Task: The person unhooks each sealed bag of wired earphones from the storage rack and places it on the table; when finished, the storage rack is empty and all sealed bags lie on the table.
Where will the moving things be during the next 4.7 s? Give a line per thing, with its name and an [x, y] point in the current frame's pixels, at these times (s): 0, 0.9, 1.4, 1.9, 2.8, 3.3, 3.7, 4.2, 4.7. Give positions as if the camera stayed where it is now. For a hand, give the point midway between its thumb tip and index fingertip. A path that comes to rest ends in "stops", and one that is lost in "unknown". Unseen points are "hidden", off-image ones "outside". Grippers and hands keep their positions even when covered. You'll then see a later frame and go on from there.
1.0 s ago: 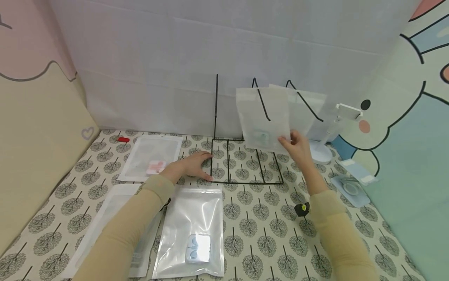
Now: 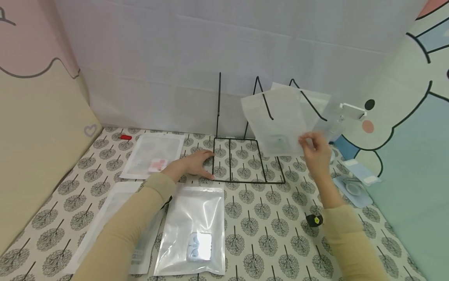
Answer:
sealed bag with light blue earphones: [277, 123] [286, 127] [291, 130] [296, 137] [297, 160] [286, 184] [280, 203] [279, 209] [276, 223]
right hand: [300, 137] [310, 144] [316, 143] [326, 151] [331, 174] [312, 189] [300, 202] [299, 209] [290, 218]

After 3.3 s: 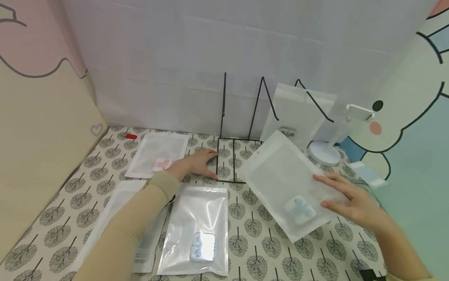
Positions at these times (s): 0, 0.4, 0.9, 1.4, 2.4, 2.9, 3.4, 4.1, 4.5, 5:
sealed bag with light blue earphones: [290, 186] [284, 205] [283, 211] [279, 225] [266, 227] stops
right hand: [318, 192] [305, 205] [303, 211] [294, 221] [278, 224] [279, 224] [293, 182] [316, 135] [315, 123] [306, 129]

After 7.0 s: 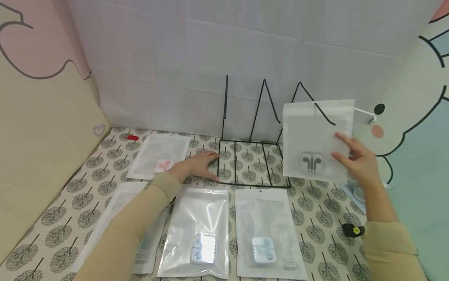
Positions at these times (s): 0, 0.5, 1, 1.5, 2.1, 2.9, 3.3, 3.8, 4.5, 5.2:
sealed bag with black earphones: [318, 140] [326, 146] [332, 151] [343, 158] [351, 167] [352, 200] [350, 217] [345, 221] [342, 227] [337, 231]
right hand: [335, 144] [343, 148] [352, 153] [363, 159] [374, 167] [373, 196] [367, 207] [358, 209] [352, 209] [342, 222]

